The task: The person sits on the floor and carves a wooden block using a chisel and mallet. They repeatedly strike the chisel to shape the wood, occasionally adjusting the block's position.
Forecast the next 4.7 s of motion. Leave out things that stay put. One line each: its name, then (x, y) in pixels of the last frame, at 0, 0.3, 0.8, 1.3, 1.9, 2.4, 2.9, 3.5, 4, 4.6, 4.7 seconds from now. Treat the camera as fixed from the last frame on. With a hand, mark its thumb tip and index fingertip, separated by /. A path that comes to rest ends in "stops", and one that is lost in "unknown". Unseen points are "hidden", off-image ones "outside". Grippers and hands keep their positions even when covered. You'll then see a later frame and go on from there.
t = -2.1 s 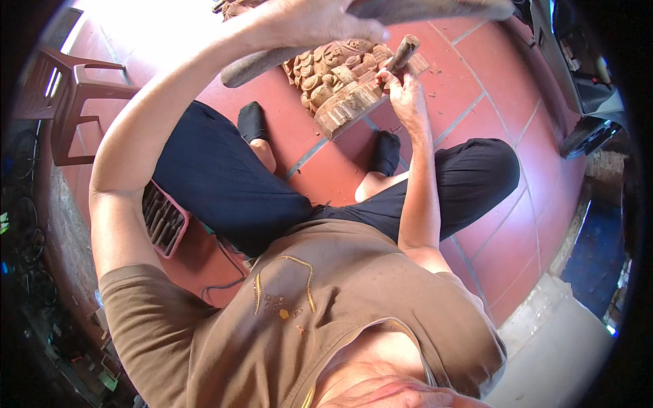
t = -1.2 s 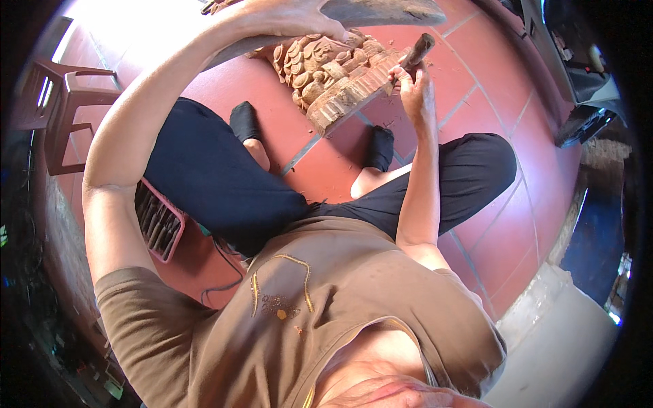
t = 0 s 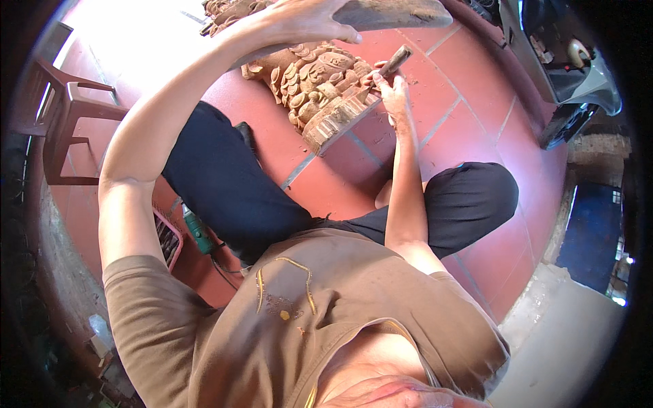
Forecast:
long wooden mallet stick: (337, 18) (325, 28) (340, 38) (340, 37) (332, 50) (331, 49) (329, 29) (334, 24) (341, 31) (340, 30) (338, 38)
wooden-handled chisel: (389, 67) (380, 69) (379, 71) (376, 70) (366, 71) (363, 71) (365, 68) (368, 69) (381, 71) stops
left hand: (356, 38)/(342, 11) (355, 44)/(331, 22) (365, 55)/(337, 32) (361, 59)/(351, 18) (345, 67)/(333, 31) (348, 68)/(334, 34) (360, 44)/(339, 22) (369, 48)/(354, 13) (358, 49)/(344, 20) (373, 52)/(357, 17) (361, 61)/(348, 26)
right hand: (375, 73)/(375, 66) (366, 77)/(367, 72) (365, 78)/(366, 74) (363, 79)/(363, 74) (358, 81)/(359, 73) (354, 80)/(355, 74) (355, 81)/(357, 73) (358, 81)/(360, 74) (366, 80)/(368, 74) stops

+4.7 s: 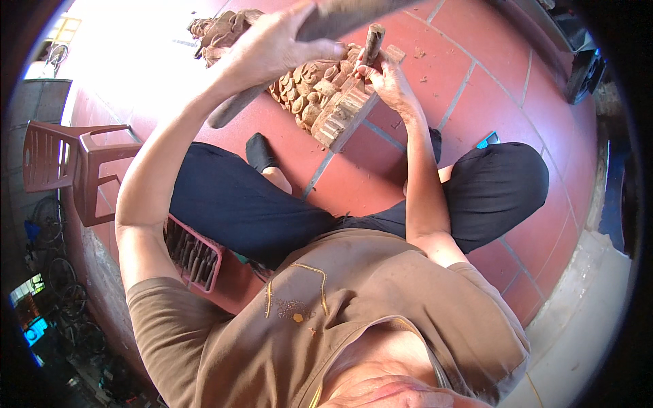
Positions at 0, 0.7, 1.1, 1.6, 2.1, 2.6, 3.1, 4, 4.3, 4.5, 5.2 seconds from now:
long wooden mallet stick: (306, 36) (309, 37) (313, 43) (309, 26) (310, 29) (307, 30) (298, 23) (308, 41) (286, 24) stops
left hand: (335, 54)/(316, 18) (333, 50)/(315, 16) (339, 53)/(322, 17) (344, 38)/(321, 12) (342, 43)/(320, 20) (342, 42)/(314, 22) (345, 28)/(324, 2) (339, 48)/(322, 19) (330, 23)/(312, 1) (347, 15)/outside (344, 27)/outside
right hand: (360, 67)/(360, 61) (359, 63)/(358, 57) (360, 62)/(358, 55) (359, 63)/(358, 56) (366, 57)/(366, 55) (367, 54)/(367, 55) (362, 54)/(363, 53) (356, 60)/(359, 57) (366, 60)/(365, 55) (366, 61)/(365, 55) (357, 63)/(362, 61)

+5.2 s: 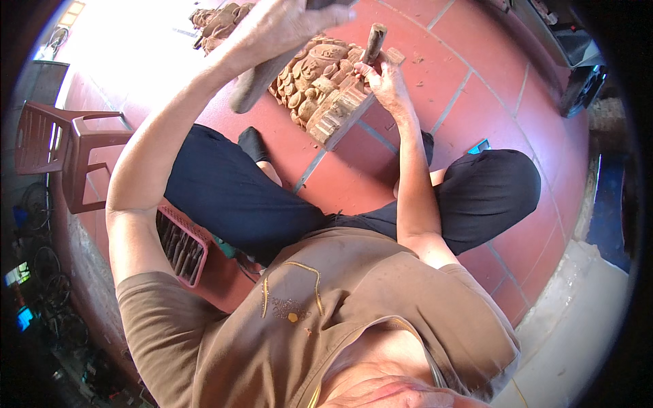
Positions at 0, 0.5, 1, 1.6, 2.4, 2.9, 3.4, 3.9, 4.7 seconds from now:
long wooden mallet stick: (296, 15) (303, 22) (305, 21) (304, 23) (311, 49) (292, 22) (307, 28) (307, 26) (313, 32)
left hand: (352, 26)/outside (353, 35)/(328, 7) (364, 28)/outside (366, 32)/(325, 7) (334, 61)/(318, 21) (345, 27)/(319, 2) (361, 38)/(328, 11) (361, 38)/(334, 4) (349, 48)/(316, 25)

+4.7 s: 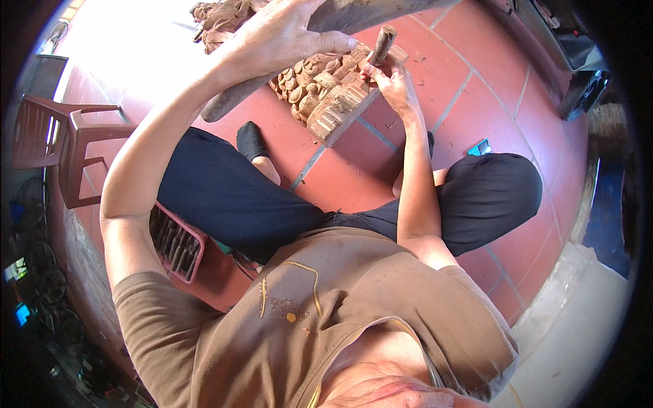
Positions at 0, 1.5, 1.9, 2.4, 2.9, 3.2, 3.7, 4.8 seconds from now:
long wooden mallet stick: (316, 26) (319, 44) (316, 38) (318, 51) (323, 48) (328, 44) stops
left hand: (353, 43)/(319, 19) (341, 64)/(327, 20) (346, 54)/(328, 5) (336, 64)/(321, 32) (336, 72)/(319, 41) (341, 70)/(325, 40) (339, 69)/(329, 33) (328, 68)/(321, 31)
right hand: (364, 65)/(366, 62) (365, 66)/(365, 56) (362, 67)/(363, 58) (363, 70)/(362, 62) (359, 60)/(360, 56) (363, 50)/(363, 46) (364, 50)/(366, 43) (362, 51)/(365, 40)

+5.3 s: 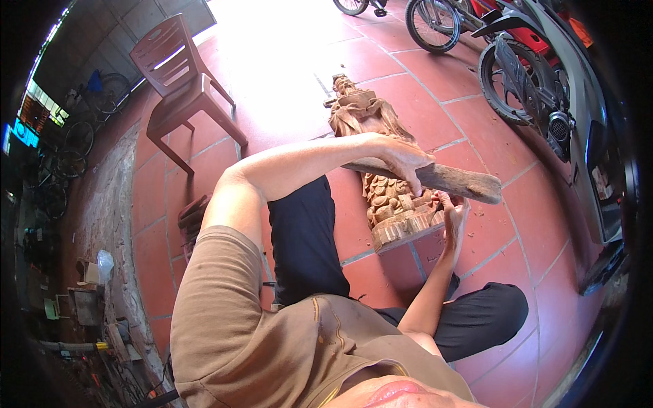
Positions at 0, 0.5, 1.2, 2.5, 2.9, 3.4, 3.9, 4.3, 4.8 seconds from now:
long wooden mallet stick: (421, 174) (421, 176) (422, 172) (424, 164) (429, 157) (417, 165) (428, 169) (430, 149) (430, 152)
left hand: (415, 196)/(421, 167) (415, 197)/(421, 168) (416, 195)/(423, 158) (431, 188)/(429, 144) (439, 180)/(434, 145) (432, 186)/(430, 153) (435, 189)/(434, 157) (458, 171)/(448, 139) (452, 181)/(443, 147)

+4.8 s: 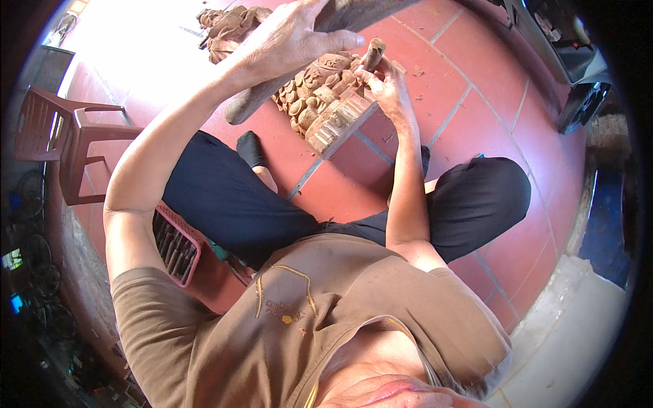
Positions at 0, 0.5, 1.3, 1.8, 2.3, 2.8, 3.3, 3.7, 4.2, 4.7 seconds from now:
long wooden mallet stick: (316, 28) (315, 31) (316, 58) (337, 43) (330, 39) (320, 34) (320, 37) (319, 46) (327, 36) (323, 32)
wooden-handled chisel: (369, 63) (374, 64) (377, 67) (376, 66) (377, 66) (383, 68) (379, 66) (386, 68) (380, 67) (377, 66)
left hand: (361, 48)/(333, 16) (357, 51)/(337, 14) (345, 75)/(325, 40) (363, 65)/(337, 29) (361, 66)/(339, 23) (364, 49)/(337, 16) (362, 53)/(338, 15) (352, 59)/(316, 37) (369, 56)/(336, 24) (369, 52)/(339, 20)
right hand: (359, 72)/(361, 65) (360, 73)/(363, 67) (364, 75)/(366, 70) (365, 76)/(367, 69) (365, 76)/(368, 71) (371, 75)/(374, 70) (367, 76)/(370, 72) (373, 75)/(376, 73) (370, 76)/(372, 70) (366, 76)/(369, 71)

